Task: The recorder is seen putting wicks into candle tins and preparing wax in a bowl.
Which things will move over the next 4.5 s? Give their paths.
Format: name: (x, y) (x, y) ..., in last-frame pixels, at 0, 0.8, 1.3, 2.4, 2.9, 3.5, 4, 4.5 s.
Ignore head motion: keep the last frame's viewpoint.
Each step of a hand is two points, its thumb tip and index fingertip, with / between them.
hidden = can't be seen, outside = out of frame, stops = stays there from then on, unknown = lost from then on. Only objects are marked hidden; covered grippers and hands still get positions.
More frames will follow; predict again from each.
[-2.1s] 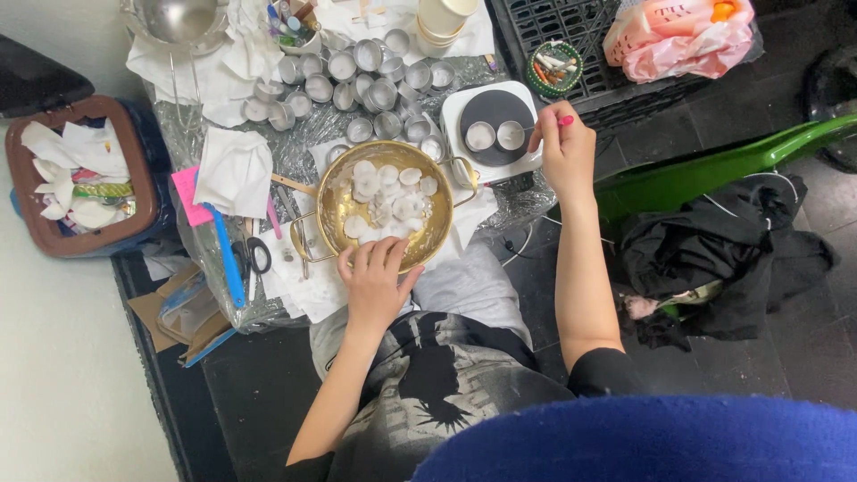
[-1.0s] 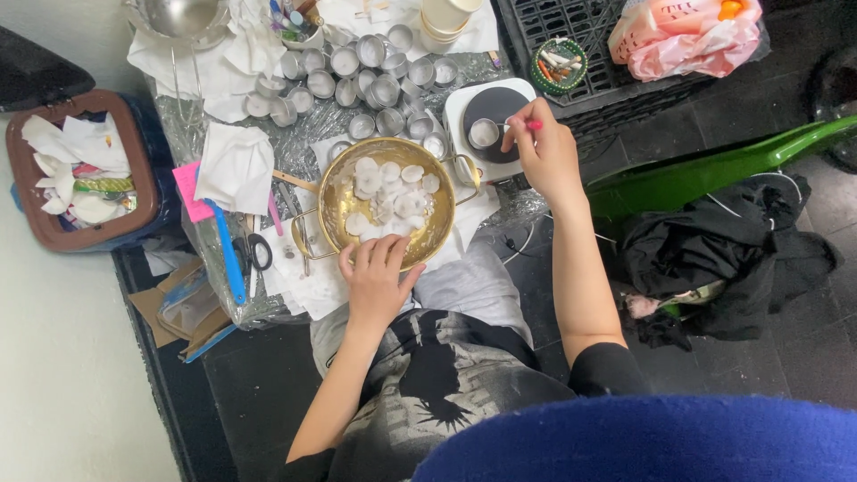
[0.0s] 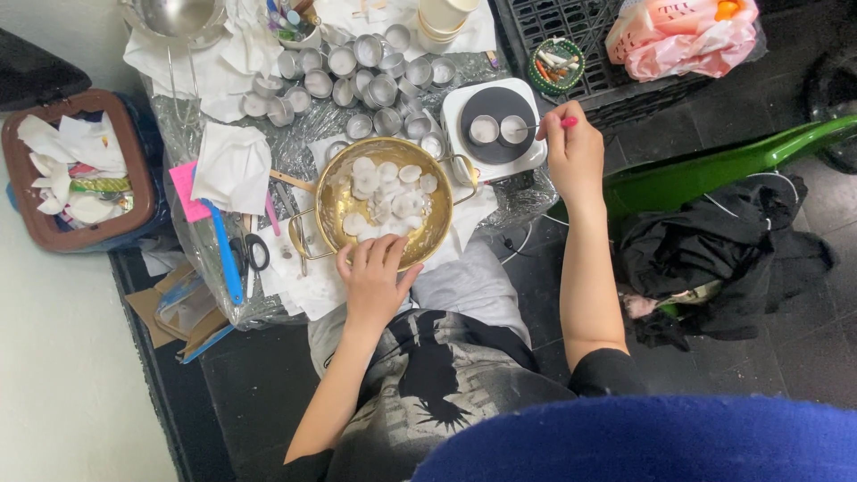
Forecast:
right hand: (550, 113)/(548, 128) (552, 113)/(547, 125) (554, 115)/(547, 130) (547, 106)/(541, 120) (545, 105)/(538, 120) (537, 103)/(531, 118) (533, 119)/(528, 132) (547, 115)/(539, 122)

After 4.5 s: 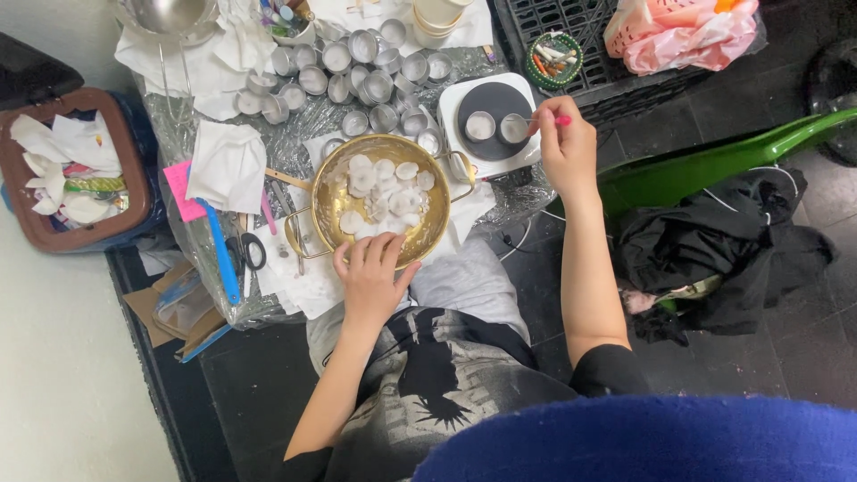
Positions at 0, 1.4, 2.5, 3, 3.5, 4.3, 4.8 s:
pink-handled metal pick: (550, 120) (555, 129) (537, 123) (552, 127) (540, 117) (533, 130) (545, 111)
right hand: (545, 108)/(537, 116) (550, 117)/(545, 128) (532, 111)/(529, 122) (549, 113)/(544, 125) (532, 102)/(528, 114) (527, 120)/(525, 129) (539, 98)/(536, 108)

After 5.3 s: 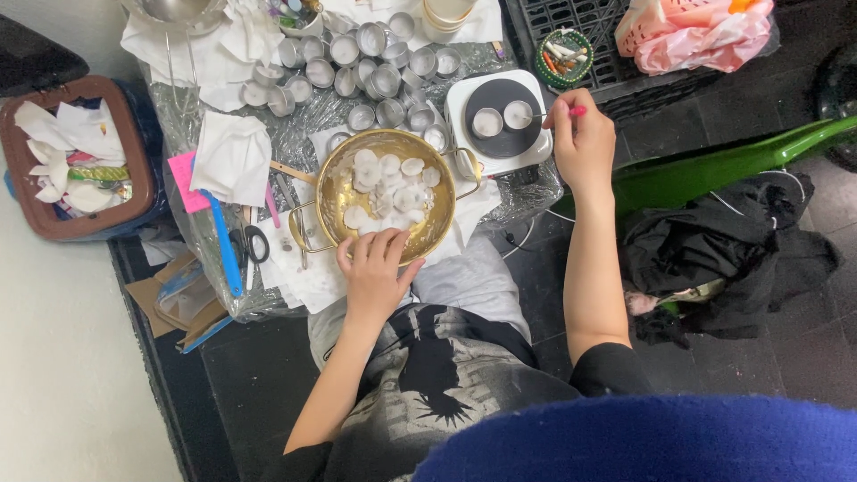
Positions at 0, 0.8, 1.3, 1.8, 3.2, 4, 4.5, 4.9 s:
pink-handled metal pick: (562, 114) (531, 123) (527, 118) (524, 117) (564, 125) (564, 120) (560, 125) (557, 109)
right hand: (559, 99)/(556, 110) (527, 111)/(525, 120) (522, 106)/(521, 114) (519, 107)/(517, 115) (563, 120)/(566, 124) (565, 109)/(562, 116) (558, 113)/(556, 121) (555, 98)/(554, 104)

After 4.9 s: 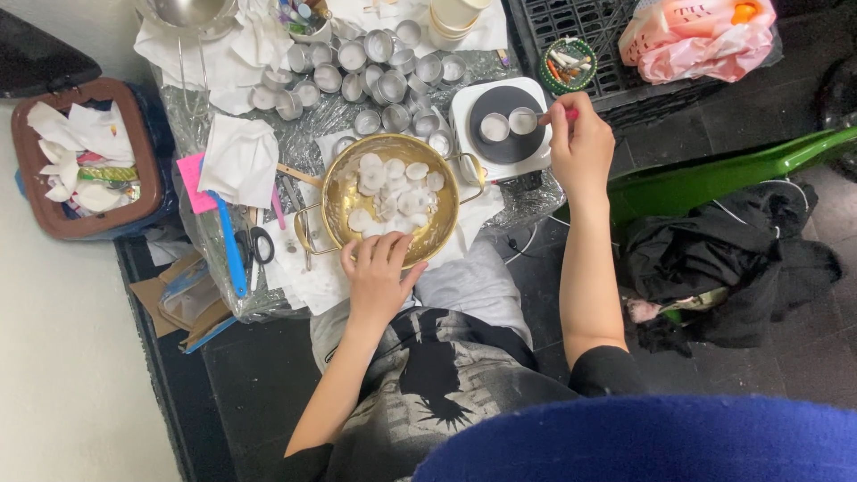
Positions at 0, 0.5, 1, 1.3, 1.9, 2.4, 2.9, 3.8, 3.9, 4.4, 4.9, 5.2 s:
pink-handled metal pick: (558, 115) (554, 130) (570, 124) (552, 123) (569, 127) (541, 128) (535, 127) (581, 141) (576, 144) (587, 151) (552, 141) (546, 139)
tealight tin with white wax: (494, 127) (494, 127) (494, 127) (494, 127) (494, 127) (494, 127) (494, 127) (494, 127) (494, 127) (516, 127) (501, 130) (500, 133)
tealight tin with white wax: (522, 120) (524, 122) (524, 121) (523, 122) (521, 125) (521, 128) (515, 126) (523, 129) (526, 132) (547, 119) (535, 126) (531, 132)
metal tweezers: (304, 238) (304, 238) (304, 238) (304, 238) (304, 238) hidden hidden (306, 170) (406, 143) (499, 119) (481, 135) (477, 127)
left hand: (424, 263)/(407, 237) (425, 264)/(408, 238) (425, 263)/(408, 237) (425, 264)/(408, 237) (424, 265)/(406, 239) (357, 252)/(347, 229) (308, 245)/(296, 233) (323, 174)/(312, 164) (411, 153)/(402, 140) (491, 128)/(492, 114) (475, 139)/(471, 131) (469, 133)/(467, 124)
right hand: (556, 104)/(555, 110) (552, 120)/(552, 124) (570, 111)/(568, 120) (553, 113)/(551, 120) (569, 114)/(566, 122) (536, 117)/(533, 122) (533, 116)/(532, 124) (584, 133)/(578, 136) (580, 135)/(576, 138) (589, 142)/(580, 143) (551, 131)/(545, 135) (545, 131)/(543, 135)

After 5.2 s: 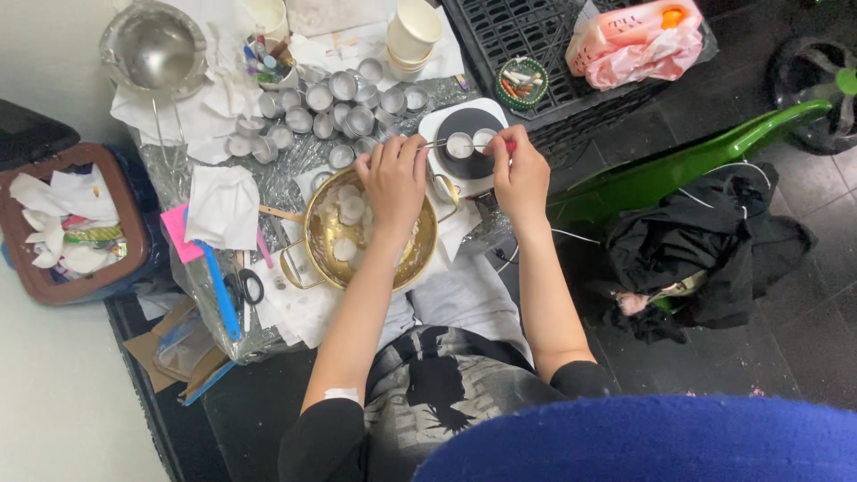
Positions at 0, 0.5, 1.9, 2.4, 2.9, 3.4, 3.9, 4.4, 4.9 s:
pink-handled metal pick: (499, 145) (498, 140) (494, 147) (500, 142) (508, 146) (516, 144) (530, 136) (512, 144) (527, 144)
right hand: (498, 137)/(497, 142) (498, 129)/(493, 140) (493, 138)/(490, 147) (500, 131)/(497, 139) (509, 134)/(503, 142) (515, 133)/(512, 138) (533, 124)/(528, 131) (512, 133)/(510, 138) (526, 132)/(523, 140)

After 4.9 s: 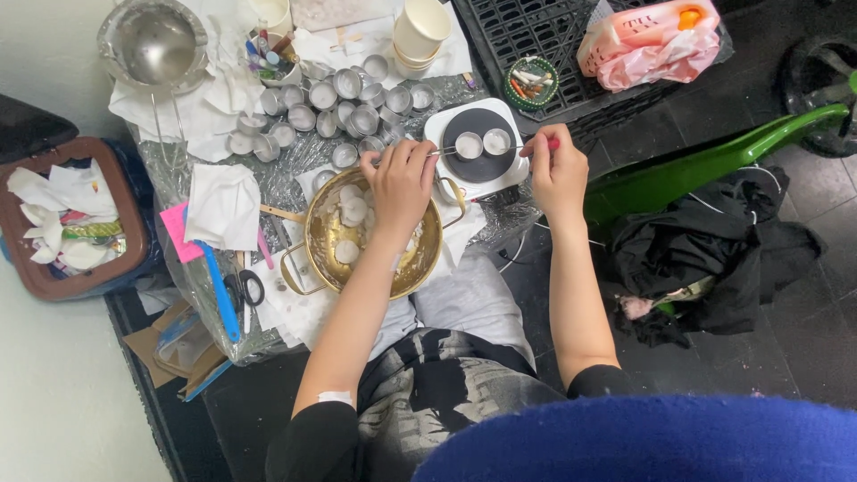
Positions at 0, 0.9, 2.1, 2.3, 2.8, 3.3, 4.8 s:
pink-handled metal pick: (538, 145) (527, 151) (514, 137) (505, 142) (490, 146) (508, 144) (506, 142)
right hand: (538, 133)/(534, 140) (528, 140)/(525, 146) (512, 128)/(507, 136) (504, 132)/(502, 137) (488, 137)/(487, 140) (509, 133)/(506, 137) (507, 132)/(504, 139)

